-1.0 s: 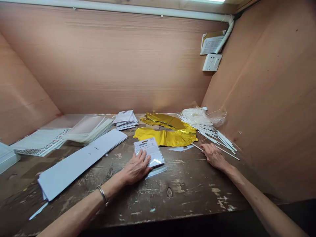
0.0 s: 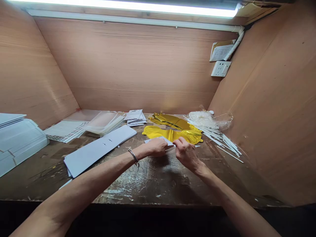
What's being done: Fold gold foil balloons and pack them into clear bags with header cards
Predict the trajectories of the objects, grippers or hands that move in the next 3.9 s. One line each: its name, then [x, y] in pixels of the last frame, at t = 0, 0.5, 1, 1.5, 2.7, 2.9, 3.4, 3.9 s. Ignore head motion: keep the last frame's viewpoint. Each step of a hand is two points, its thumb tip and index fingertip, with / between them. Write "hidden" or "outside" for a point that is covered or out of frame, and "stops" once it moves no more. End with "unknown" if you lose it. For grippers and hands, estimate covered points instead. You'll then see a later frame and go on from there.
bagged balloon packet with header card: [160, 142] [158, 150] [159, 154] [158, 157] [159, 159] stops
left hand: [166, 151]/[165, 151] [164, 163]/[162, 163] [165, 156]/[163, 146] [166, 159]/[163, 149] [166, 161]/[164, 150] [166, 161]/[164, 150] [158, 186]/[164, 174] [155, 174]/[156, 174]
right hand: [176, 145]/[172, 143] [169, 155]/[168, 151] [174, 171]/[175, 173] [170, 172]/[169, 176] [170, 197]/[168, 198] [215, 228]/outside [183, 181]/[175, 180] [172, 166]/[171, 166]

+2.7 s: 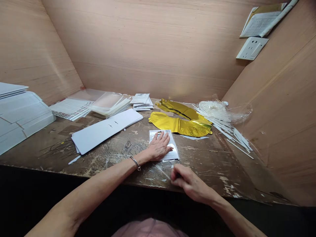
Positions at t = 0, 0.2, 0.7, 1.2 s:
left hand: [173, 149]/[171, 138] [173, 149]/[171, 138] [165, 171]/[171, 161] [162, 160]/[163, 160]
right hand: [177, 184]/[175, 184] [222, 216]/[228, 229] [190, 170]/[182, 168] [179, 154]/[178, 154]

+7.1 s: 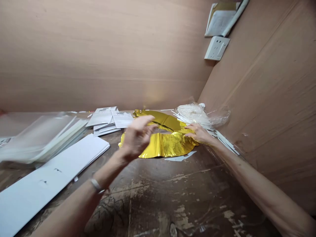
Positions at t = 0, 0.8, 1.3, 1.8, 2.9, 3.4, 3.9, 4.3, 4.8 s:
gold foil balloon: [163, 120] [174, 121] [161, 96] [159, 146] [149, 213] [141, 226] [137, 212] [137, 227] [136, 217]
left hand: [158, 128]/[156, 120] [175, 125]/[173, 118] [155, 103]/[154, 102] [107, 146]/[111, 147] [114, 163]/[118, 154] [161, 211]/[164, 198] [144, 195]/[144, 181] outside/[151, 208] [157, 230]/[156, 200]
right hand: [185, 134]/[183, 129] [181, 117]/[181, 120] [166, 56]/[170, 59] unknown

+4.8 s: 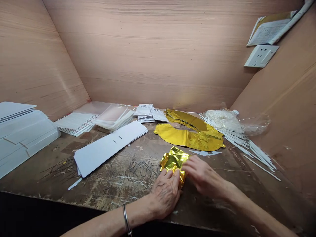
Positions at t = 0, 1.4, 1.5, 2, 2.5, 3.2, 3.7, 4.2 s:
gold foil balloon: [175, 163] [175, 158] [174, 158] [176, 156] [171, 165] [154, 164] stops
left hand: [181, 189]/[182, 171] [166, 160]/[167, 158] [166, 159]/[167, 158] [175, 162]/[173, 158] [166, 152]/[169, 155] [114, 159]/[109, 155] [107, 157]/[110, 158] [115, 169]/[110, 149]
right hand: [186, 172]/[180, 171] [184, 169]/[181, 162] [185, 167]/[181, 162] [182, 161]/[181, 164] [179, 155]/[178, 159] [157, 156]/[160, 159] [159, 155]/[160, 159] [160, 155]/[161, 160]

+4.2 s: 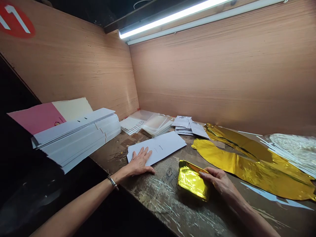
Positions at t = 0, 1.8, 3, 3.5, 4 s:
white printed header card: [157, 147] [239, 195] [204, 170] hidden hidden
left hand: [155, 171]/[152, 151] [243, 235]/[235, 191] [178, 133]/[178, 133] unknown
right hand: [201, 174]/[200, 179] [254, 188]/[255, 190] [217, 171]/[207, 177] unknown

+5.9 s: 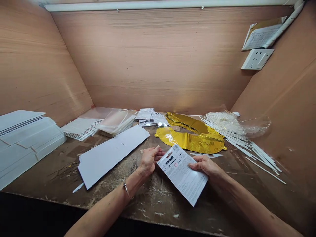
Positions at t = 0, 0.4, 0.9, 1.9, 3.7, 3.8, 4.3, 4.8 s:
white printed header card: [184, 174] [178, 158] [174, 152] [181, 149] [177, 148] [177, 149] [178, 142] [183, 144]
clear plastic bag: [165, 137] [164, 138] [167, 132] [181, 147] [178, 151] [178, 151] [179, 143] [184, 146]
white plastic straw: hidden hidden hidden hidden [236, 142] [237, 143] [213, 159] [201, 152]
left hand: [161, 147]/[162, 151] [160, 136]/[162, 141] [165, 138]/[166, 137] [176, 155]/[178, 147] [178, 161]/[180, 156] [174, 162]/[179, 157] [177, 152]/[179, 153] [189, 153]/[186, 155]
right hand: [189, 165]/[186, 166] [187, 152]/[183, 151] [182, 148]/[180, 149] [189, 154]/[183, 151] [240, 140]/[239, 143] [241, 141]/[241, 144] [228, 167]/[220, 167] [207, 153]/[206, 152]

